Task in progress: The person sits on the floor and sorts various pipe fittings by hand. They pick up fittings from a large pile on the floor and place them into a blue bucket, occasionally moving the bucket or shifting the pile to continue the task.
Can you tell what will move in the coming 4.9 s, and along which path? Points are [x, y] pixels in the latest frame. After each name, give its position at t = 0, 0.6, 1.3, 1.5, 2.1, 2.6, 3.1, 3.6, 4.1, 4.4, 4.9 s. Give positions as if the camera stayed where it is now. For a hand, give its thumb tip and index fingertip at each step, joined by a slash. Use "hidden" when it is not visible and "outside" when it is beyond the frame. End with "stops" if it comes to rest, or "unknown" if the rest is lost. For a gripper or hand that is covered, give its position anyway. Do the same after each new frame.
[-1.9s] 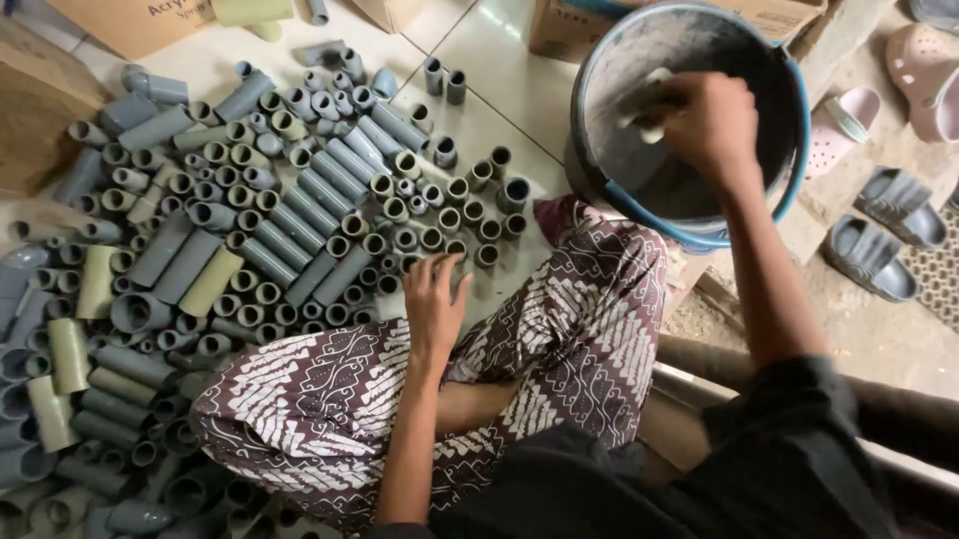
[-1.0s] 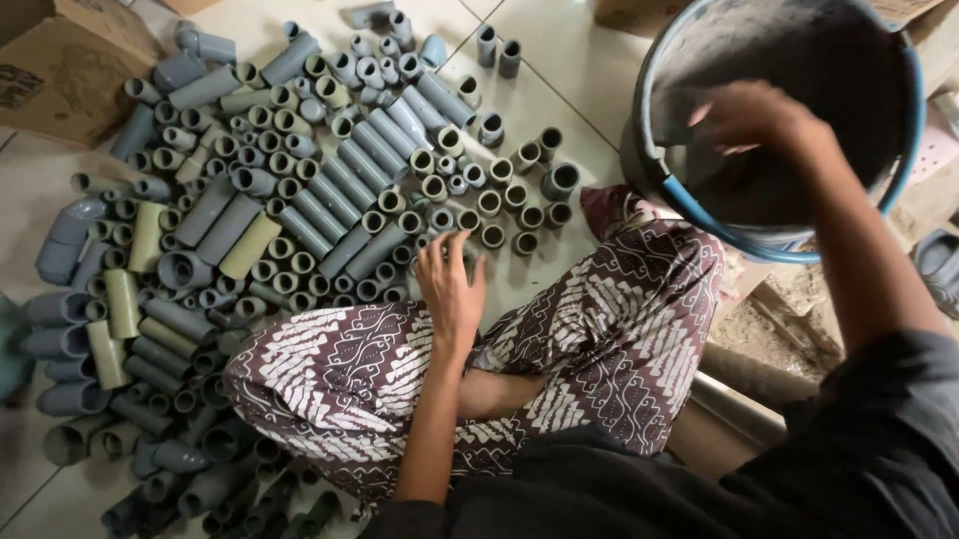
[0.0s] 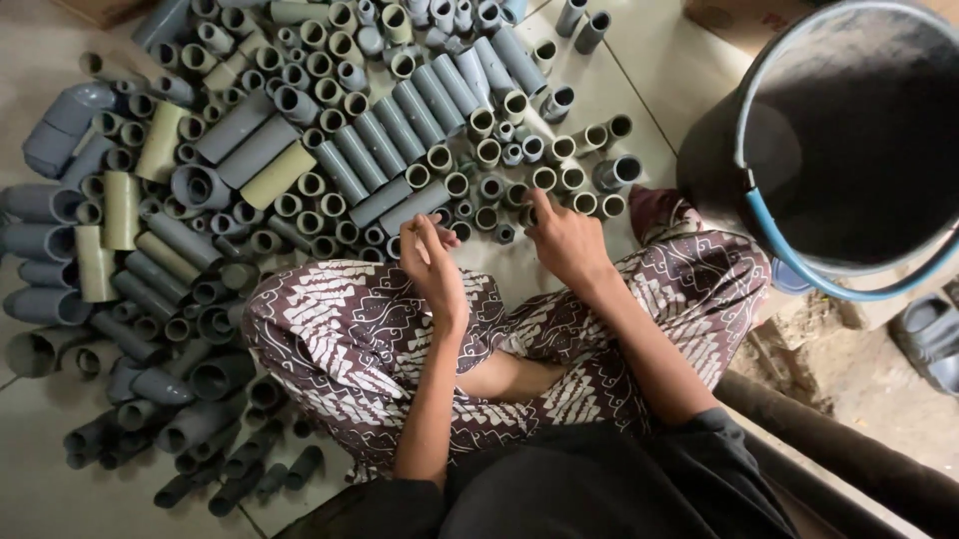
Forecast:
bunch of short olive pipe couplings: [539, 198] [548, 213] [882, 118] [860, 85] [726, 134] [734, 130] [744, 130] stops
bunch of short olive pipe couplings: [587, 195] [587, 195] [587, 195] [587, 195] [587, 195] [587, 195] [587, 195] [559, 182] [550, 179] [677, 138] [803, 148]
left hand: [418, 216]/[442, 221] [441, 215]/[453, 216] [451, 223]/[455, 212] [467, 222]/[467, 210] [471, 216]/[470, 204] [475, 214]/[473, 206] [468, 213]/[469, 207] [463, 214]/[463, 208] [461, 213]/[464, 206] [481, 215]/[477, 210] [519, 224]/[516, 211]
right hand: [532, 230]/[531, 201] [567, 227]/[561, 216] [908, 153]/[919, 139] [892, 87]/[885, 76] [735, 123]/[719, 124] [747, 121]/[765, 98] [813, 105]/[828, 101] [576, 206]/[560, 189] [551, 183]/[553, 176] [695, 141]/[690, 154] [801, 137]/[799, 120]

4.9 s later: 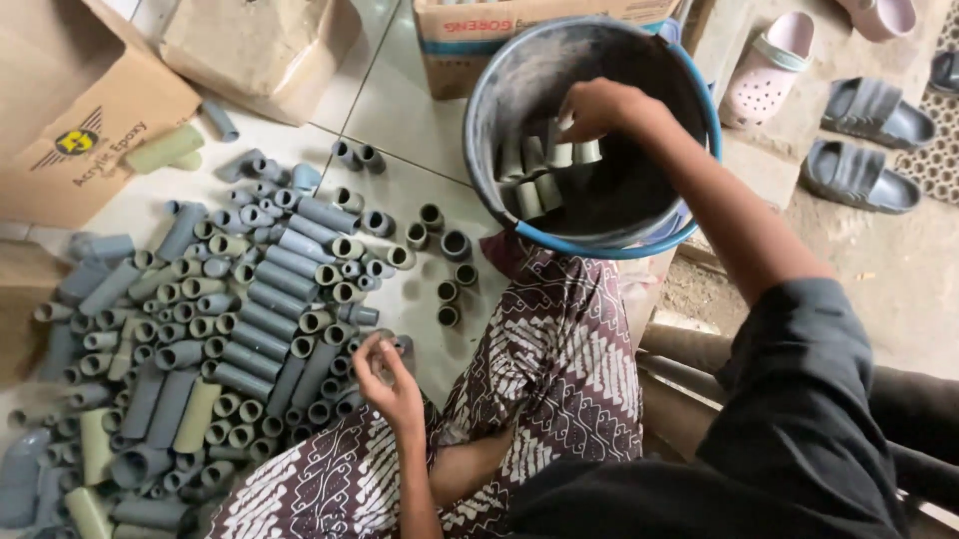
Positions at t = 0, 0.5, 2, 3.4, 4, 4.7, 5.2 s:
bunch of short olive pipe couplings: [571, 145] [563, 142] [549, 157] stops
bunch of short olive pipe couplings: [457, 283] [457, 283] [449, 288] [553, 127] [535, 139] stops
left hand: [386, 346]/[379, 336] [384, 343]/[377, 331] [365, 349]/[365, 342] [379, 342]/[371, 332] [383, 338]/[375, 329] [371, 340]/[366, 333] [367, 341]/[364, 334]
right hand: [562, 140]/[558, 123] [543, 133]/[549, 121] [483, 293]/[457, 287] [556, 113]/[555, 115] [522, 127]/[522, 108] [436, 291]/[432, 285] [415, 269]/[402, 255]

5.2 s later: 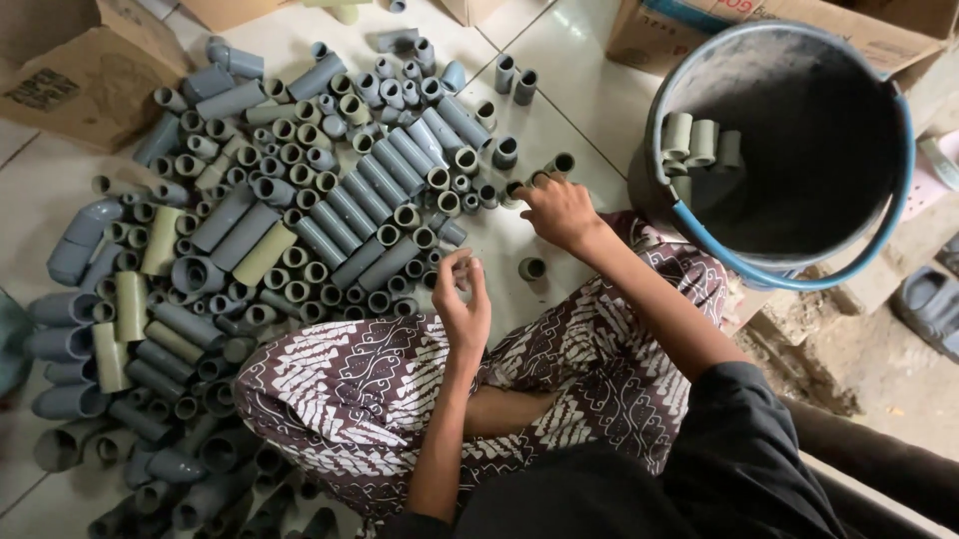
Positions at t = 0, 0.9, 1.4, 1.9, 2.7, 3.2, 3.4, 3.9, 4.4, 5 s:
bunch of short olive pipe couplings: [524, 189] [728, 124] [747, 147] [740, 147] [734, 140] stops
short olive pipe coupling: [560, 166] [560, 166] [560, 166] [560, 166] [560, 166] [554, 175] [549, 167] [508, 221] [457, 205] [496, 234]
left hand: [473, 261]/[470, 254] [481, 264]/[476, 252] [484, 264]/[480, 251] [484, 263]/[480, 250] [475, 261]/[473, 253] [370, 293]/[368, 283] [352, 288]/[343, 276] [335, 270]/[333, 265] stops
right hand: [525, 217]/[518, 198] [793, 120]/[753, 120] [753, 132]/[749, 128] [754, 138]/[749, 109] [574, 175]/[562, 172] [562, 178]/[541, 152] [562, 173]/[542, 160] [506, 223]/[503, 211] [456, 203]/[462, 204] [503, 237]/[504, 236]

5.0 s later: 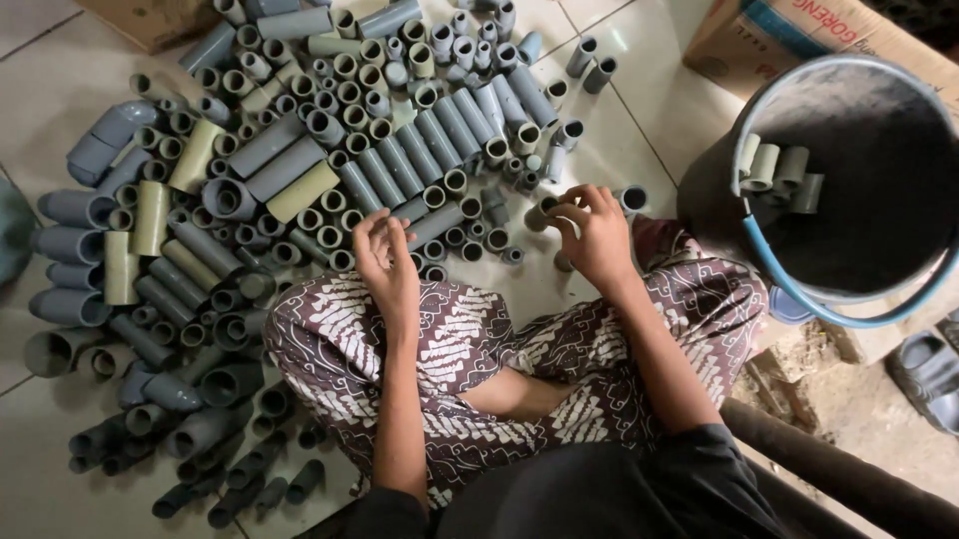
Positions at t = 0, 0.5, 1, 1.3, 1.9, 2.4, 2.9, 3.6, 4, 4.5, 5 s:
bunch of short olive pipe couplings: [526, 147] [526, 147] [520, 148] [513, 155] [577, 150] [846, 178] [816, 184] [779, 224] [741, 224] [774, 225] [774, 225]
right hand: [552, 217]/[553, 216] [548, 192]/[544, 180] [518, 175]/[505, 154] [493, 166]/[503, 153] [592, 143]/[607, 165] [844, 150]/[864, 166] [827, 145]/[834, 156] [774, 211]/[776, 220] [742, 224]/[747, 195] [680, 221]/[677, 202] [538, 243]/[540, 220]

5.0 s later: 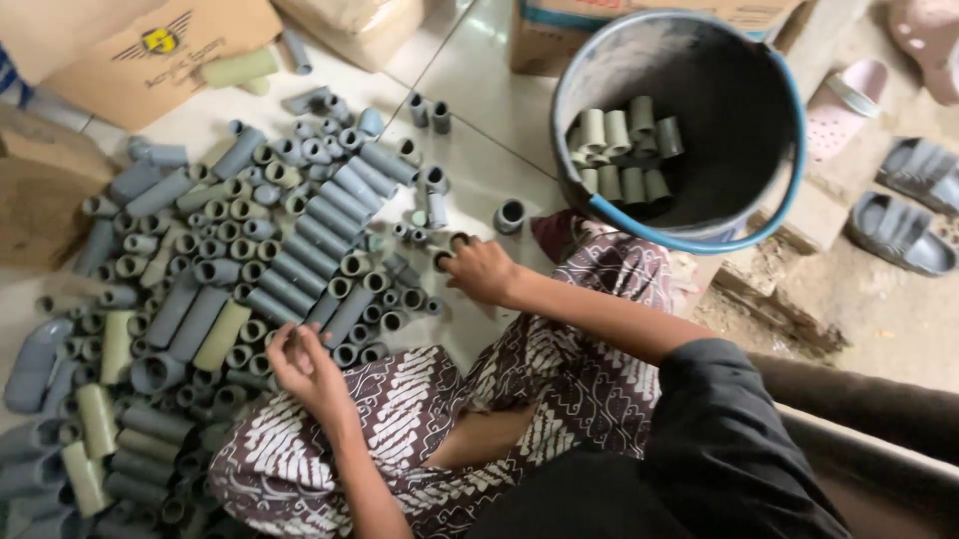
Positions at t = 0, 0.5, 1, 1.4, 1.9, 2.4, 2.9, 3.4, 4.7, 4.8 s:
short olive pipe coupling: [444, 262] [631, 155] [626, 207] hidden hidden hidden hidden hidden hidden hidden
short olive pipe coupling: [460, 243] [652, 134] [649, 200] hidden hidden hidden hidden hidden hidden hidden
left hand: [300, 326]/[291, 324] [301, 331]/[296, 325] [308, 328]/[300, 321] [303, 323]/[294, 322] [303, 331]/[295, 322] [296, 336]/[288, 325] [307, 330]/[299, 324] [296, 330]/[288, 328] [281, 329]/[281, 322] [280, 332]/[281, 325]
right hand: [453, 286]/[445, 265] [648, 132]/[619, 136] [639, 195]/[636, 194] [626, 206]/[634, 184] [660, 206]/[642, 166] [557, 185]/[530, 160] [689, 164]/[670, 160] [651, 176]/[632, 166] [336, 300]/[351, 286] [338, 293]/[362, 283]

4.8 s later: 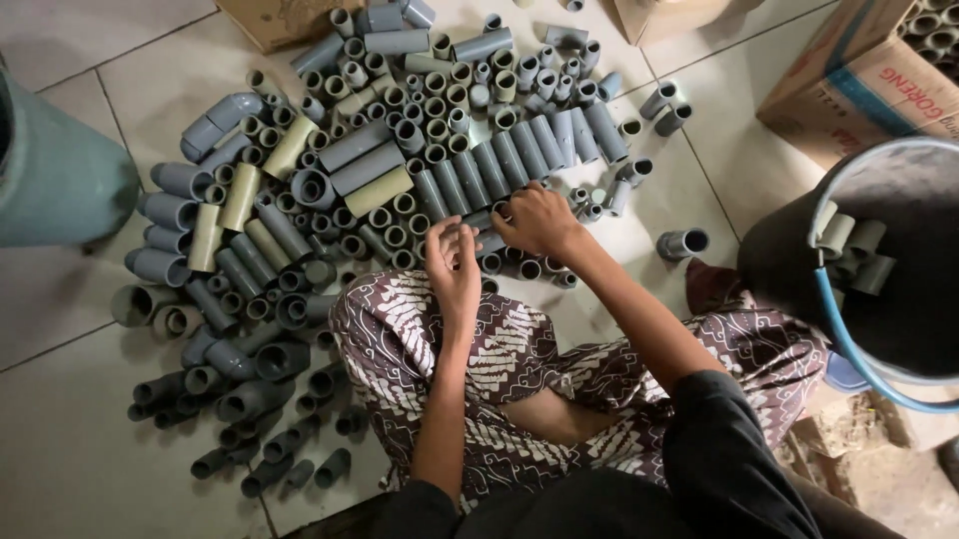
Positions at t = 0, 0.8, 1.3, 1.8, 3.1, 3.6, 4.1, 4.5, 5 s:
bunch of short olive pipe couplings: [511, 207] [956, 220] [824, 271] [813, 267] [838, 285] [816, 289] [830, 264] [813, 269] [797, 275]
left hand: [464, 225]/[459, 220] [473, 234]/[467, 226] [482, 233]/[477, 227] [483, 234]/[477, 228] [489, 233]/[484, 227] [484, 233]/[478, 227] [482, 233]/[477, 226] [482, 234]/[479, 228] [482, 231]/[473, 222]
right hand: [495, 221]/[512, 225] outside [859, 254]/[856, 266] [847, 254]/[837, 263] [828, 303]/[855, 282] [813, 299]/[851, 288] [869, 260]/[870, 272] [847, 262]/[862, 271] [808, 284]/[825, 272]

